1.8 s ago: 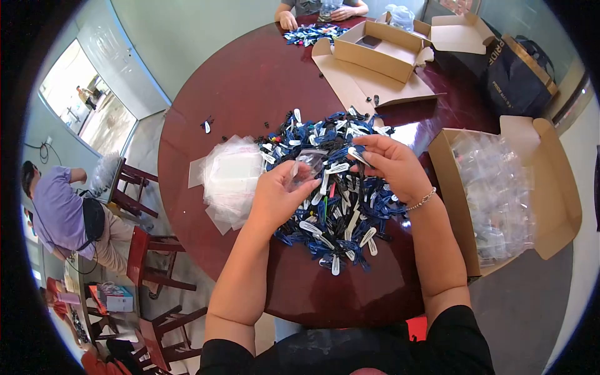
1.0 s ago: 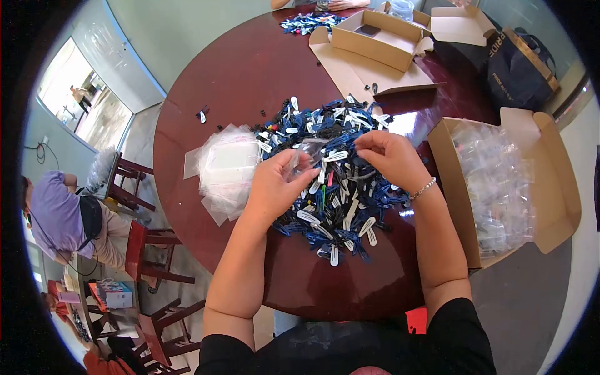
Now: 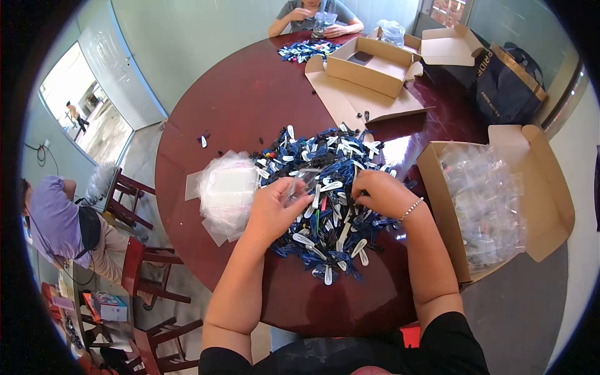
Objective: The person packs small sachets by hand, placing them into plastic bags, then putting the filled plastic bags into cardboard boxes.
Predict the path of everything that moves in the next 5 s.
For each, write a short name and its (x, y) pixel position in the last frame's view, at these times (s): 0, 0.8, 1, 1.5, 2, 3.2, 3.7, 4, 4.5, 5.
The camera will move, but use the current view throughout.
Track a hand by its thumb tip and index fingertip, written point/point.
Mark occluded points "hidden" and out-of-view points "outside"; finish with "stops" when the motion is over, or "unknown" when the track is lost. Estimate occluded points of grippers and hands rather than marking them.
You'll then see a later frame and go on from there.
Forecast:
clear plastic zip bag: (302, 183) (303, 184) (301, 183) (310, 192) (286, 170) (265, 160) (268, 159) (273, 159) (275, 158) (279, 159)
left hand: (310, 199)/(302, 189) (312, 201)/(302, 190) (310, 200)/(302, 189) (314, 212)/(311, 196) (304, 194)/(308, 184) (283, 176)/(285, 171) (285, 176)/(286, 171) (288, 179)/(289, 174) stops
right hand: (360, 201)/(356, 195) (357, 197)/(355, 191) (357, 191)/(359, 186) (335, 194)/(336, 185) (351, 176)/(349, 169) (306, 236)/(303, 231) (328, 194)/(328, 188) (294, 244)/(283, 238) (287, 241)/(282, 235) (290, 238)/(286, 234)

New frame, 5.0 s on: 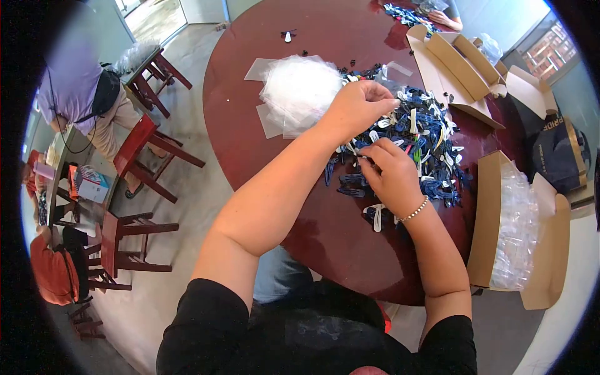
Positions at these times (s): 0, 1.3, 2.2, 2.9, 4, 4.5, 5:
clear plastic zip bag: (392, 80) (410, 121) (387, 79) (394, 85) (420, 129) (414, 133) (465, 131)
left hand: (395, 104)/(390, 101) (414, 153)/(417, 140) (397, 104)/(392, 101) (400, 112)/(395, 108) (417, 160)/(423, 147) (424, 125)/(431, 141) (422, 149)/(424, 147)
right hand: (365, 162)/(364, 154) (431, 131)/(434, 118) (387, 198)/(386, 196) (392, 187)/(390, 177) (439, 135)/(447, 119) (432, 131)/(439, 108) (489, 123)/(487, 120)

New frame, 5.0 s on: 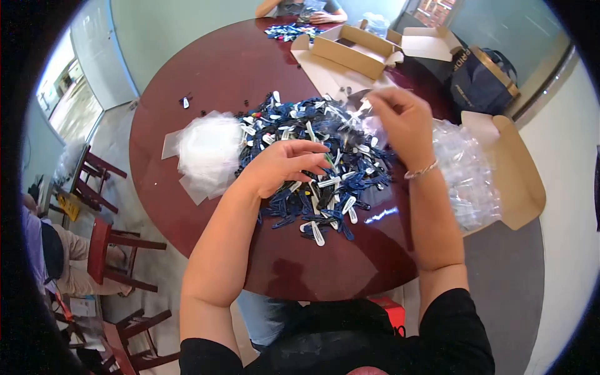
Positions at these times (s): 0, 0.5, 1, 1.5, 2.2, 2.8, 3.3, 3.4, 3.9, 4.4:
clear plastic zip bag: (352, 120) (444, 148) hidden hidden hidden hidden hidden hidden hidden hidden
clear plastic zip bag: hidden hidden hidden hidden (220, 179) (299, 125) (303, 120) (305, 121) (309, 128) (309, 129)
left hand: (320, 156)/(326, 152) (326, 162)/(328, 158) (324, 159)/(327, 157) (291, 129)/(287, 132) (333, 172)/(324, 168) (295, 133)/(277, 113) (294, 134)/(290, 137) (295, 137)/(289, 139) (300, 141)/(293, 145) (304, 139)/(295, 144)
right hand: (372, 101)/(370, 99) (459, 133)/(463, 133) (432, 147)/(437, 130) (259, 185)/(251, 160) (237, 176)/(232, 170) (330, 113)/(320, 109) (335, 112)/(335, 105) (326, 120)/(326, 110) (329, 122)/(330, 114) (332, 122)/(329, 118)

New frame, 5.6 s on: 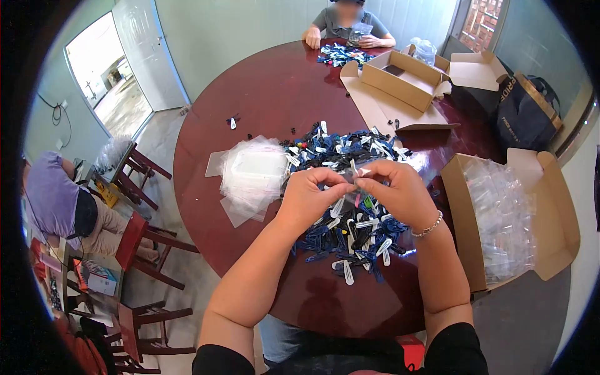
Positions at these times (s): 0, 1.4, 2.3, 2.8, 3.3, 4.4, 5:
clear plastic zip bag: (352, 178) (338, 193) (336, 177) (339, 181) (339, 173) (335, 161) (334, 159)
left hand: (349, 188)/(344, 188) (346, 216)/(357, 181) (345, 193)/(340, 173) (345, 195)/(343, 177) (343, 194)/(339, 175) (345, 182)/(344, 176) (342, 183)/(343, 175)
right hand: (362, 183)/(360, 176) (337, 214)/(334, 207) (408, 156)/(408, 150) (396, 150)/(397, 144) (398, 150)/(401, 144) (391, 118)/(390, 112) (371, 136)/(369, 135)

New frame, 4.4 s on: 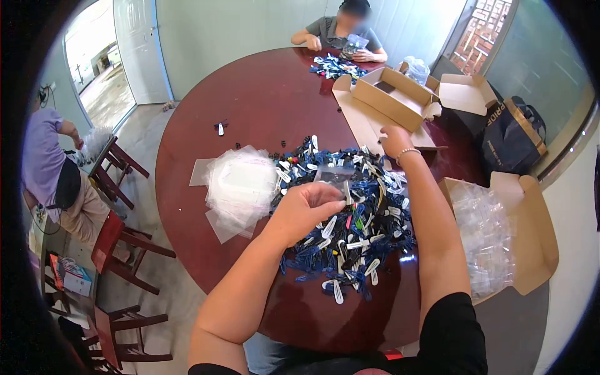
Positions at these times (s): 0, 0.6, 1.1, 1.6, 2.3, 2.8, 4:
right hand: (382, 138)/(382, 132) (362, 154)/(360, 153) (384, 188)/(382, 189) (387, 203)/(381, 199) (371, 218)/(368, 208) (366, 224)/(363, 213) (338, 246)/(337, 231)

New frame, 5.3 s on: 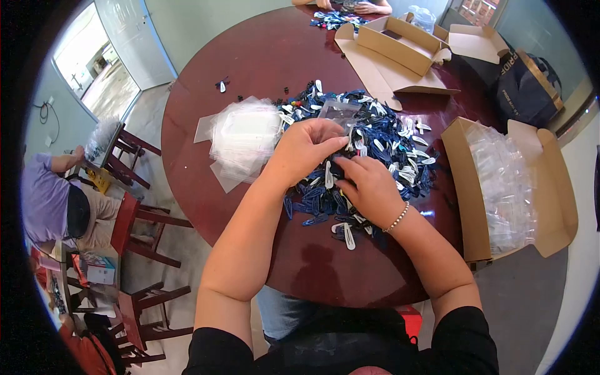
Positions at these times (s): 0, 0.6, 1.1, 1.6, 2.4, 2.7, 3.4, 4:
clear plastic zip bag: (337, 117) (356, 135) (360, 136) (413, 131) (512, 229) (508, 218) hidden hidden
left hand: (343, 142)/(342, 131) (352, 159)/(353, 146) (365, 168)/(369, 155) (363, 157)/(367, 165) (367, 168)/(370, 164) (362, 159)/(365, 157) (350, 145)/(348, 136) (352, 150)/(343, 151)
right hand: (341, 179)/(340, 162) (386, 145)/(391, 141) (372, 152)/(383, 117) (429, 136)/(434, 139) (511, 223)/(515, 220) (502, 224)/(510, 215) (280, 181)/(270, 155) (246, 176)/(242, 175)

